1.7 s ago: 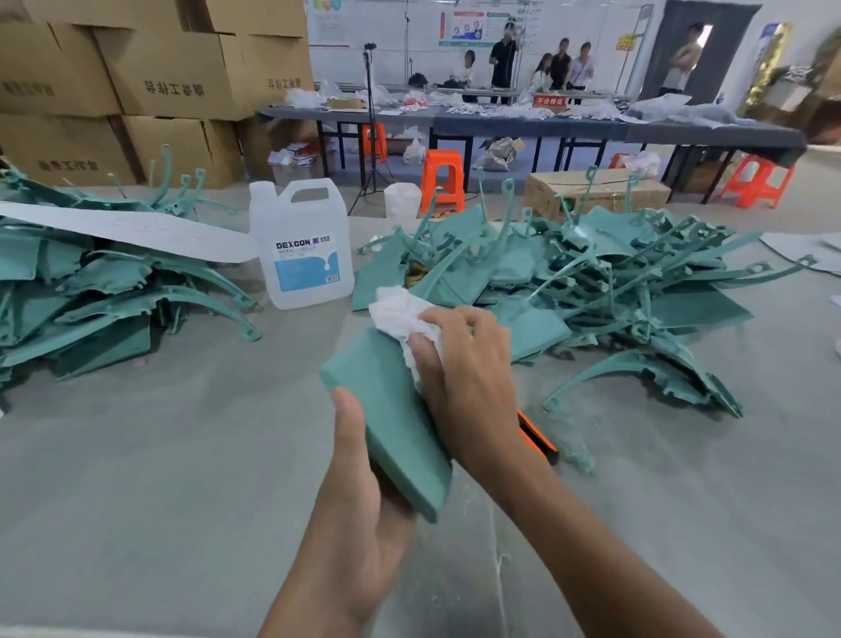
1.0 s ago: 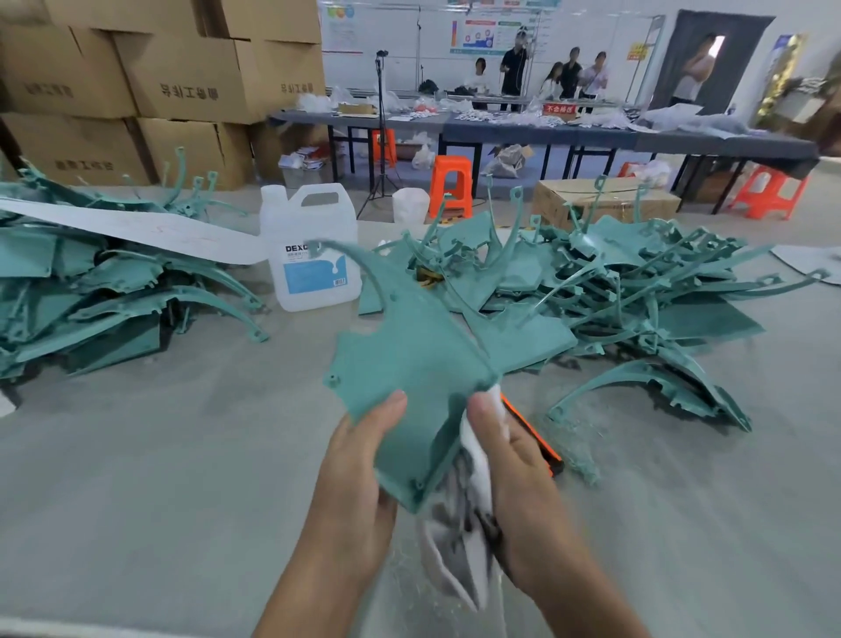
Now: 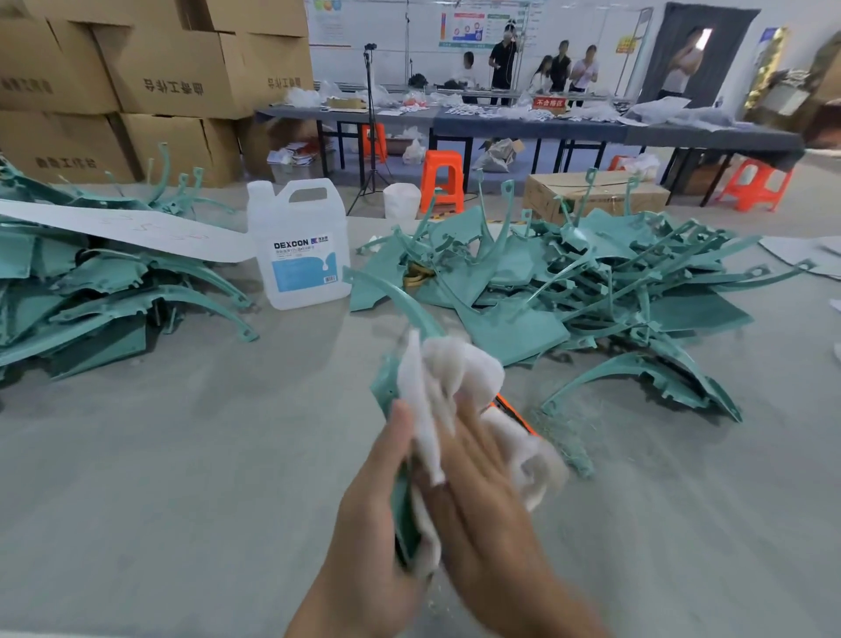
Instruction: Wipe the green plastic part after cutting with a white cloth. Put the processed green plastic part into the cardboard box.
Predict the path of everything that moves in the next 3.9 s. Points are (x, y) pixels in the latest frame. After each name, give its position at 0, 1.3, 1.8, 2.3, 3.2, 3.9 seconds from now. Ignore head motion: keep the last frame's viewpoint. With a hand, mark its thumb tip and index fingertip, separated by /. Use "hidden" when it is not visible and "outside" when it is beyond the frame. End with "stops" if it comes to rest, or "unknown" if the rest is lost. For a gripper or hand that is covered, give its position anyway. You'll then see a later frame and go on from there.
green plastic part: (398, 454) hidden outside hidden hidden hidden
white cloth: (460, 388) hidden hidden hidden (651, 441) (679, 471)
green plastic part: (515, 332) (515, 332) (515, 332) (515, 332) (505, 314) (394, 437)
orange utility knife: (515, 416) (515, 416) (515, 416) (515, 416) (515, 416) (498, 401)

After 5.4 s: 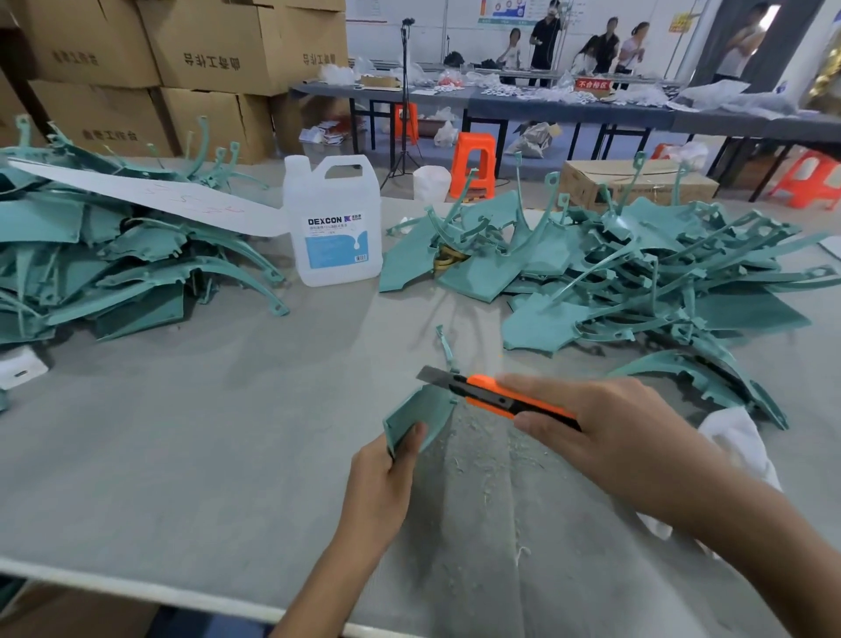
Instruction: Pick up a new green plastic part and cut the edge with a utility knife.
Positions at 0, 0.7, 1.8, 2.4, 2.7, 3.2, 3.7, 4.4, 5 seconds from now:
green plastic part: (420, 414) (424, 408) (419, 415) (421, 408) (393, 417) (406, 387) (430, 411) (429, 417) (425, 430)
orange utility knife: (502, 399) (530, 363) (472, 423) (541, 401) (555, 435) (548, 434) (509, 446) (515, 439) (528, 453)
left hand: (417, 424)/(424, 441) (416, 425)/(414, 461) (419, 423)/(415, 462) (418, 420)/(429, 419) (388, 432)/(378, 404) (386, 397)/(404, 383) (415, 422)/(428, 398) (406, 435)/(434, 400) (398, 453)/(423, 412)
right hand: (516, 412)/(487, 367) (542, 384)/(519, 342) (503, 443)/(471, 388) (541, 424)/(537, 383) (546, 454)/(549, 425) (538, 458)/(547, 428) (509, 473)/(504, 443) (530, 467)/(515, 435) (534, 475)/(520, 442)

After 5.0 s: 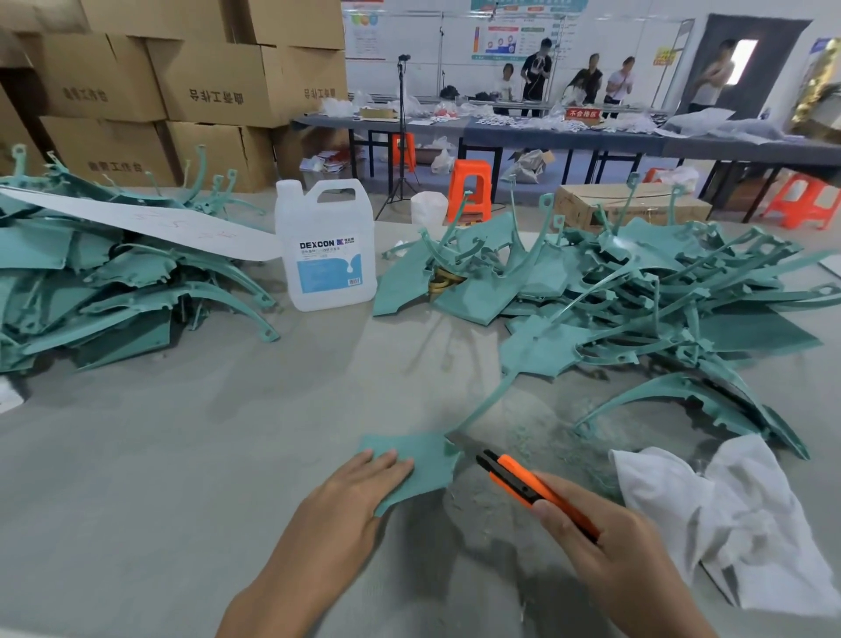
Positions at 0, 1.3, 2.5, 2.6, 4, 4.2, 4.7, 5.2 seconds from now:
green plastic part: (420, 463) (413, 472) (421, 474) (421, 473) (459, 480) stops
orange utility knife: (531, 488) (515, 498) (514, 494) (511, 492) (553, 388) (522, 434) (561, 380) (514, 449)
left hand: (390, 490)/(417, 444) (428, 528)/(398, 434) (460, 516)/(400, 432) (462, 517)/(400, 433) (502, 524)/(438, 436) stops
right hand: (538, 515)/(521, 478) (540, 520)/(514, 490) (525, 524)/(513, 486) (526, 524)/(511, 485) (567, 411)/(558, 371) (539, 438)/(527, 406) (572, 404)/(563, 371) (541, 468)/(515, 424)

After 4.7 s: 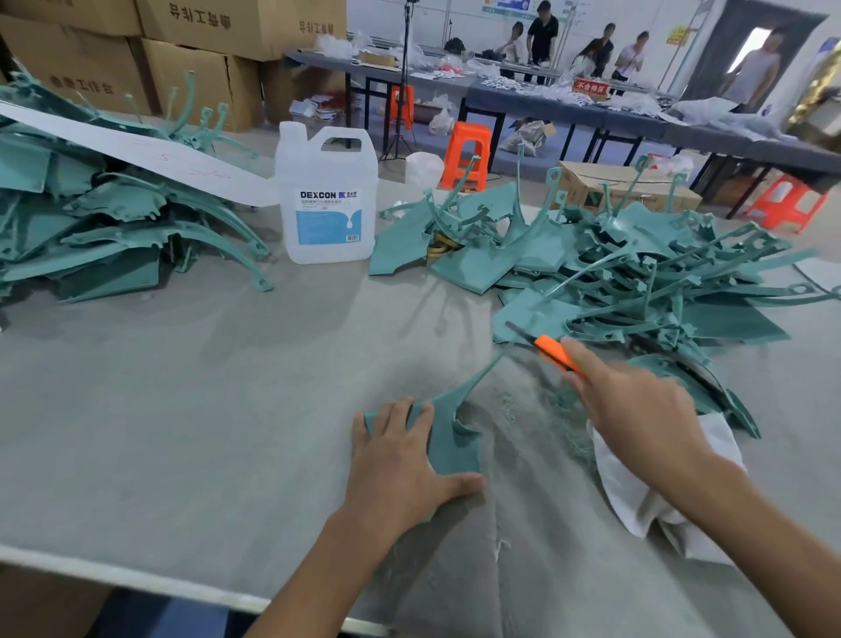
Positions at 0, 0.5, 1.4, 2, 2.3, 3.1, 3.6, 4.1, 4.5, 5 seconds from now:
green plastic part: (447, 437) (447, 439) (357, 445) (303, 415) (298, 414) (292, 416) (292, 416) (295, 417) (294, 417) (376, 389)
orange utility knife: (555, 351) (505, 411) (573, 413) (543, 396) (504, 383) (517, 377) (503, 379) (510, 377) (503, 380) (523, 382)
left hand: (488, 476)/(428, 393) (484, 476)/(427, 395) (483, 343)/(464, 334) (447, 370)/(429, 383) (444, 367)/(428, 385) (441, 363)/(427, 384) (442, 362)/(426, 384) (444, 363)/(428, 385) (444, 363)/(429, 385) (468, 306)/(482, 322)
right hand: (563, 374)/(557, 343) (530, 429)/(507, 388) (573, 440)/(580, 408) (543, 418)/(551, 389) (509, 401)/(509, 374) (519, 399)/(528, 372) (509, 399)/(516, 374) (515, 398)/(521, 370) (512, 399)/(518, 373) (526, 393)/(536, 369)

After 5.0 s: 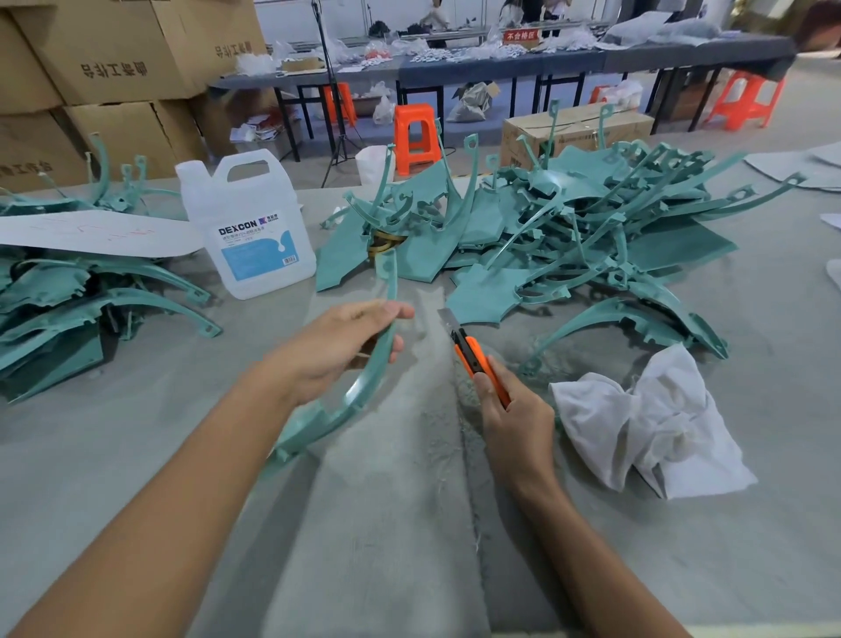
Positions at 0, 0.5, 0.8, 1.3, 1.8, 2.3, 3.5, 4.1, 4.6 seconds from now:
green plastic part: (322, 414) (305, 448) (317, 447) (318, 382) (370, 383) (369, 381) (360, 395) (348, 395) (334, 399)
orange utility knife: (478, 364) (478, 360) (497, 350) (493, 352) (446, 392) (442, 427) (476, 351) (439, 392) (406, 383)
left hand: (395, 306)/(416, 317) (386, 306)/(389, 318) (339, 487)/(312, 437) (302, 415)/(305, 393) (353, 409)/(348, 371) (355, 405)/(351, 371) (338, 425)/(344, 393) (332, 424)/(330, 392) (327, 418)/(327, 388)
right hand: (483, 374)/(489, 348) (484, 376)/(488, 352) (503, 367)/(499, 355) (496, 368)/(495, 357) (457, 412)/(455, 394) (454, 446)/(448, 427) (485, 357)/(481, 351) (458, 410)/(454, 399) (423, 406)/(425, 391)

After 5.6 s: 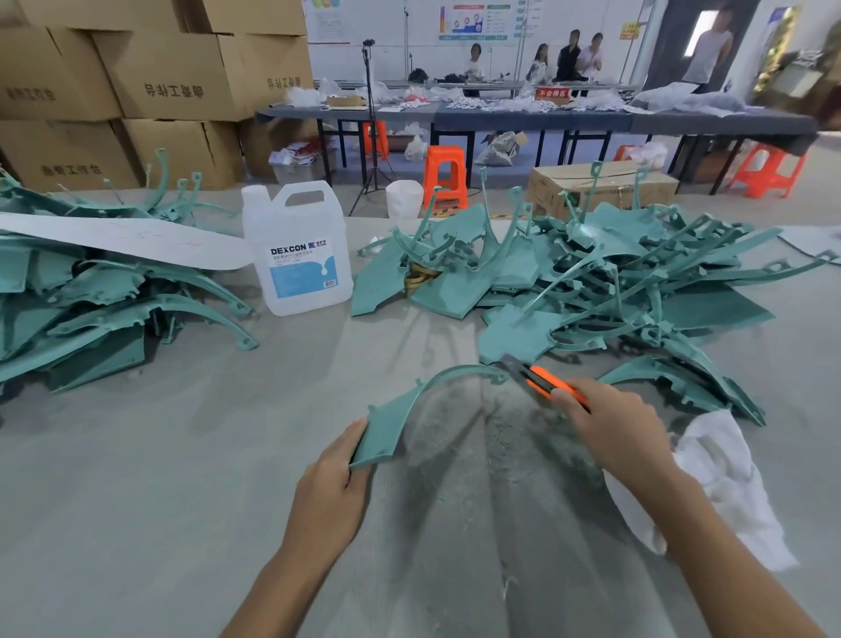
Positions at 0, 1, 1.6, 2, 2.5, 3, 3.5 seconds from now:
green plastic part: (386, 425) (382, 424) (245, 292) (339, 340) (394, 402) stops
orange utility knife: (547, 384) (540, 384) (535, 401) (539, 402) (471, 433) (466, 409) (473, 415)
left hand: (364, 451)/(366, 414) (366, 446)/(372, 421) (198, 307)/(153, 292) (340, 309)/(349, 287) (387, 348)/(358, 399) (382, 352)/(360, 405) (378, 351)/(362, 404)
right hand: (557, 388)/(562, 401) (552, 388)/(566, 406) (549, 421)/(552, 417) (545, 420)/(549, 410) (489, 435)/(475, 437) (477, 414)/(464, 410) (484, 418)/(473, 432)

